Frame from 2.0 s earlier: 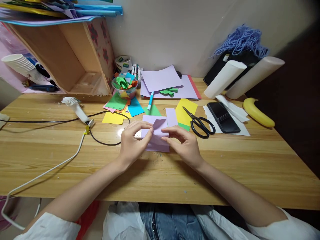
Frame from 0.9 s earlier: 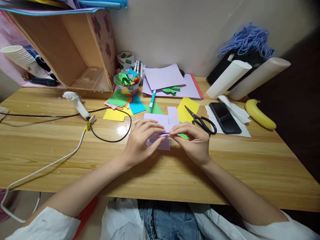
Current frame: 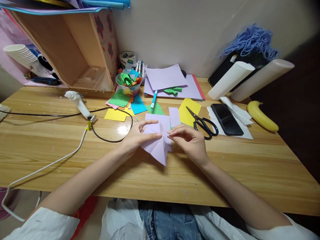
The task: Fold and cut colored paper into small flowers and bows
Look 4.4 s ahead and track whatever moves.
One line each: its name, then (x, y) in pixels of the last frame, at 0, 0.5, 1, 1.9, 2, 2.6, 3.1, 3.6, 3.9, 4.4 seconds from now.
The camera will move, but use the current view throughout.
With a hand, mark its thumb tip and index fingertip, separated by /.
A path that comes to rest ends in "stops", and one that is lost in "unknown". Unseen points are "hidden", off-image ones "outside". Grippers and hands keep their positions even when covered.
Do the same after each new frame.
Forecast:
creased lilac origami paper: (158, 144) (159, 146) (162, 150) (162, 139) (162, 140) (158, 145) (158, 145) (160, 145) (157, 143) (156, 145)
left hand: (162, 135)/(158, 121) (160, 133)/(157, 120) (164, 140)/(159, 123) (162, 139)/(164, 132) (162, 139)/(163, 133) (161, 135)/(162, 129) (160, 135)/(161, 128) (161, 133)/(162, 128) (161, 135)/(162, 130) (163, 141)/(165, 136)
right hand: (170, 136)/(170, 136) (168, 141)/(173, 131) (169, 138)/(173, 135) (171, 148)/(171, 140) (172, 150)/(172, 141) (170, 154)/(169, 141) (167, 160)/(166, 141) (175, 143)/(173, 143) (177, 146)/(169, 146) (169, 144)/(169, 139)

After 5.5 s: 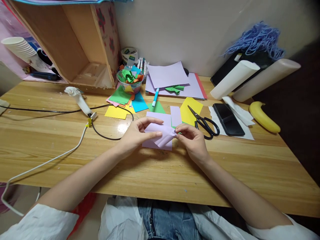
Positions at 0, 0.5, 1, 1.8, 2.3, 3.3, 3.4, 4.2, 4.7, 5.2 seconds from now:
creased lilac origami paper: (161, 136) (162, 141) (163, 148) (166, 152) (167, 156) (165, 151) (165, 148) (161, 144) (159, 136) (161, 136)
left hand: (163, 135)/(162, 123) (164, 140)/(162, 132) (167, 146)/(171, 138) (165, 147)/(167, 147) (165, 148)/(171, 148) (166, 145)/(167, 145) (165, 143)/(165, 143) (160, 137)/(158, 140) (155, 129)/(154, 133) (160, 132)/(160, 131)
right hand: (175, 134)/(176, 133) (170, 139)/(171, 139) (169, 144)/(169, 142) (167, 151)/(164, 149) (170, 154)/(163, 151) (167, 146)/(161, 147) (174, 133)/(167, 137) (182, 135)/(181, 134) (167, 140)/(165, 135) (168, 138)/(166, 136)

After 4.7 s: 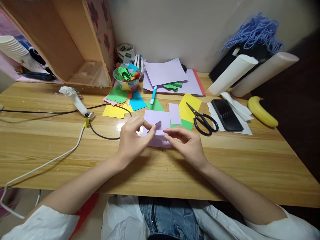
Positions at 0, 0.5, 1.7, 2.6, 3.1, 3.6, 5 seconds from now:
left hand: (154, 127)/(152, 132) (159, 130)/(159, 130) (160, 137)/(168, 135) (161, 134)/(165, 133) (164, 136)/(164, 138) (165, 137)/(161, 130) (161, 130)/(157, 135)

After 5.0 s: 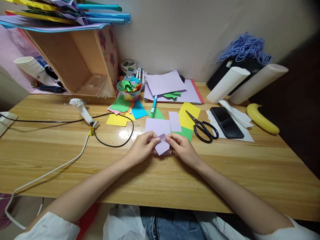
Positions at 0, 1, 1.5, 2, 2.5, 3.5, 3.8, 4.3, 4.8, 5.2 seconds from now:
left hand: (161, 138)/(158, 143) (164, 139)/(167, 150) (163, 140)/(155, 150) (163, 141)/(159, 153) (165, 144)/(163, 155) (162, 140)/(164, 136) (163, 139)/(162, 142) (164, 141)/(163, 144) stops
right hand: (164, 140)/(164, 144) (168, 143)/(164, 141) (168, 147)/(161, 145) (168, 140)/(167, 138) (166, 145)/(168, 145) (168, 144)/(166, 135) (168, 144)/(167, 140) (167, 145)/(167, 140) (167, 146)/(167, 142) (167, 144)/(170, 145)

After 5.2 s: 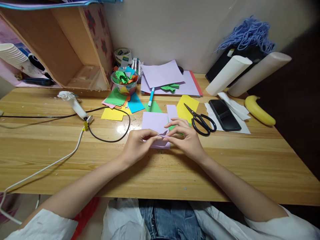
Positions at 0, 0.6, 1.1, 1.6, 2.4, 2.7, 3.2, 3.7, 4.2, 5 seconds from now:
creased lilac origami paper: (162, 138) (161, 136) (160, 137) (162, 137) (162, 131) (161, 130) (161, 129) (160, 129) (157, 130) (160, 131)
left hand: (160, 137)/(162, 139) (162, 137)/(161, 138) (163, 136)/(162, 138) (161, 135)/(159, 137) (161, 130)/(161, 142) (163, 133)/(161, 139) (163, 136)/(163, 141) (163, 136)/(161, 140) (161, 137)/(159, 139) (158, 135)/(152, 141)
right hand: (164, 138)/(167, 139) (165, 136)/(167, 137) (164, 135)/(165, 136) (168, 133)/(168, 134) (171, 139)/(164, 138) (167, 139)/(161, 140) (163, 136)/(164, 137) (164, 134)/(168, 133) (163, 133)/(162, 131) (162, 128)/(158, 120)

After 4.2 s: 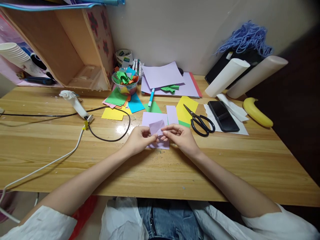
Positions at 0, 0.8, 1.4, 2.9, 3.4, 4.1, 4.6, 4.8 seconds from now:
left hand: (160, 136)/(159, 139) (158, 135)/(152, 140) (161, 122)/(158, 130) (158, 128)/(157, 133) (159, 123)/(154, 132) (159, 124)/(157, 132) (158, 125)/(157, 131) (157, 122)/(156, 130)
right hand: (163, 133)/(162, 130) (162, 128)/(158, 120) (163, 123)/(159, 120) (163, 129)/(158, 128) (163, 129)/(156, 128) (161, 125)/(160, 126) (161, 126)/(161, 127) (162, 125)/(159, 123)

